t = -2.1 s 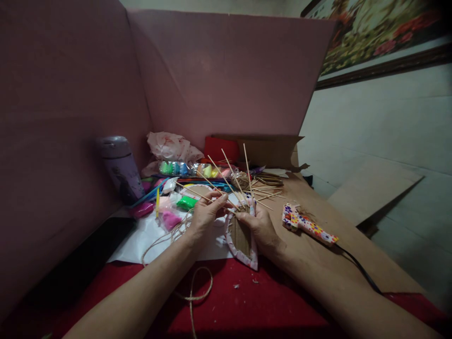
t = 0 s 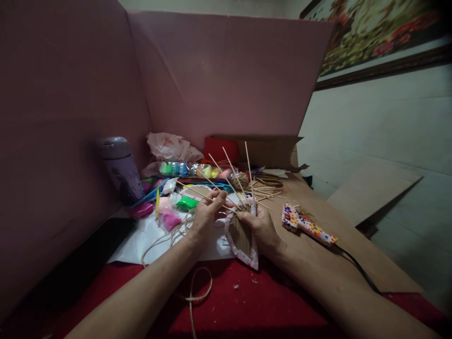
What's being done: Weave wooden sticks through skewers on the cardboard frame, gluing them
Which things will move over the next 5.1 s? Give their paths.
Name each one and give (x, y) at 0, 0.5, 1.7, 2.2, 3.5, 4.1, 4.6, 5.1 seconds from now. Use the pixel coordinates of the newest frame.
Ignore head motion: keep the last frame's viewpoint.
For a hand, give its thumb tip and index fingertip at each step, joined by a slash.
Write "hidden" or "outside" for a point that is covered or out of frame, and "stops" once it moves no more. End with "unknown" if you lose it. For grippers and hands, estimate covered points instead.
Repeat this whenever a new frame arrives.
semicircular cardboard frame with pink trim and skewers: (242, 234) (244, 231) (242, 229) (242, 229) (242, 228) (240, 220) (234, 212) (235, 210)
left hand: (227, 193)/(228, 195) (241, 214)/(235, 202) (242, 220)/(237, 208) (243, 220)/(237, 211) (243, 219)/(237, 211) (239, 213)/(231, 206) (232, 204)/(226, 201) (232, 203)/(229, 206)
right hand: (236, 212)/(234, 207) (240, 209)/(240, 205) (243, 207)/(240, 204) (243, 207)/(240, 203) (240, 209)/(238, 203) (246, 197)/(237, 199) (237, 209)/(233, 208) (240, 206)/(236, 205)

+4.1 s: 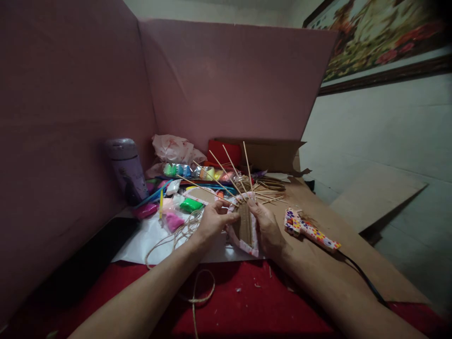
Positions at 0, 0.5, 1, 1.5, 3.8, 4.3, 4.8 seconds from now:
semicircular cardboard frame with pink trim and skewers: (243, 223) (237, 214) (238, 213) (235, 217) (222, 199) (224, 202) (232, 209)
floral hot glue gun: (307, 229) (307, 229) (307, 229) (307, 229) (307, 229) (301, 223) (291, 210)
left hand: (242, 215)/(234, 208) (236, 206)/(229, 203) (235, 206)/(232, 209) (229, 207)/(227, 208) (219, 195)/(216, 195) (222, 193)/(219, 195) (230, 199)/(231, 198)
right hand: (250, 201)/(240, 202) (240, 212)/(237, 211) (243, 209)/(239, 208) (254, 198)/(248, 206) unknown

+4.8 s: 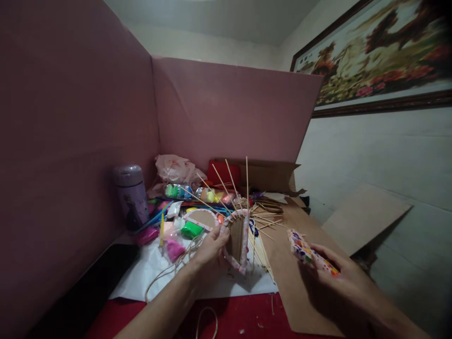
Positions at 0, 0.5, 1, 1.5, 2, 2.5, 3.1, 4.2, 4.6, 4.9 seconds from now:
semicircular cardboard frame with pink trim and skewers: (236, 239) (241, 250) (235, 246) stops
floral hot glue gun: (293, 245) (280, 230) (272, 229) (267, 230) (266, 230) (267, 231) (266, 232) (269, 232) (266, 234) (265, 235)
left hand: (234, 230)/(234, 227) (240, 241)/(241, 231) (240, 241)/(235, 223) (243, 243)/(243, 229) (246, 245)/(245, 231) stops

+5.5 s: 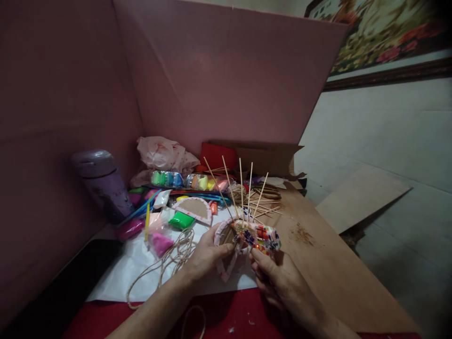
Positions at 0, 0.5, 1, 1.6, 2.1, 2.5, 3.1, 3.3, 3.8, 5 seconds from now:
semicircular cardboard frame with pink trim and skewers: (227, 244) (227, 245) (226, 246) (226, 245) (228, 246) (229, 248) (229, 248) (230, 248) (229, 246) (230, 229)
floral hot glue gun: (259, 236) (261, 236) (261, 235) (262, 234) (261, 234) (259, 234) (258, 235) (259, 235) (262, 231) (316, 259)
left hand: (238, 247)/(239, 224) (238, 248)/(240, 225) (237, 248)/(240, 226) (238, 252)/(241, 226) (238, 253)/(240, 229) (239, 254)/(240, 230) (240, 254)/(241, 231) (239, 254)/(241, 230) (239, 253)/(243, 230) (233, 237)/(229, 216)
right hand: (252, 248)/(260, 270) (253, 247)/(259, 270) (254, 246)/(255, 265) (254, 247)/(257, 268) (254, 245)/(257, 268) (253, 245)/(258, 267) (253, 246)/(256, 268) (254, 246)/(256, 267) (261, 244)/(260, 266) (240, 237)/(239, 231)

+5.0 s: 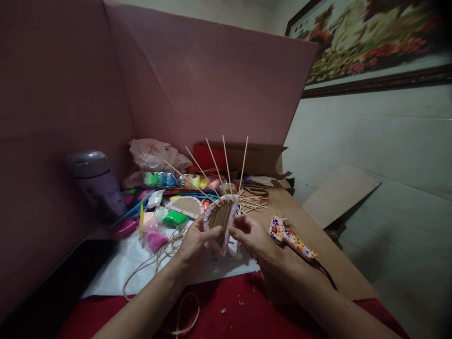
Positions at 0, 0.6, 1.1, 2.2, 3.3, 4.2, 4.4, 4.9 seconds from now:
semicircular cardboard frame with pink trim and skewers: (221, 221) (264, 197) (263, 200) (225, 234) (223, 236) (223, 236) (225, 236) (230, 241)
wooden skewer: hidden (239, 235) (240, 232) (187, 212) (189, 215) stops
left hand: (223, 228)/(220, 210) (229, 231)/(229, 227) (234, 234)/(231, 238) (205, 211)/(199, 215) (206, 212)/(200, 216) (208, 214)/(199, 217) (210, 215)/(202, 217) (215, 219)/(207, 221)
right hand: (230, 228)/(229, 223) (264, 196)/(268, 206) (265, 199)/(266, 208) (227, 230)/(227, 234) (225, 234)/(220, 231) (222, 237)/(220, 227) (221, 239)/(221, 223) (227, 230)/(223, 222)

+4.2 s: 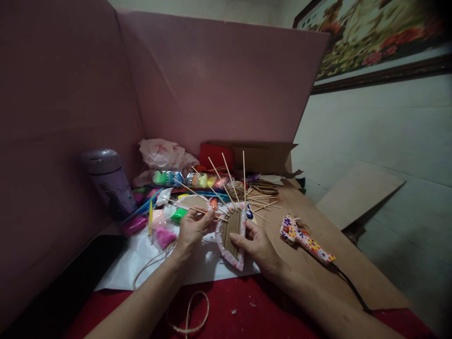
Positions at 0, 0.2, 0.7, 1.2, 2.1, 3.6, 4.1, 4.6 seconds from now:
semicircular cardboard frame with pink trim and skewers: (232, 233) (234, 233) (240, 238) (240, 239) (239, 245) stops
wooden skewer: (198, 210) (200, 211) (197, 212) (197, 211) (193, 219) (196, 219) stops
left hand: (216, 211)/(207, 213) (218, 211)/(210, 214) (223, 215)/(215, 218) (224, 215)/(216, 219) (216, 207)/(220, 214) stops
right hand: (231, 234)/(229, 224) (230, 236)/(229, 220) (236, 226)/(231, 219) (235, 225)/(230, 220) (233, 230)/(229, 224) stops

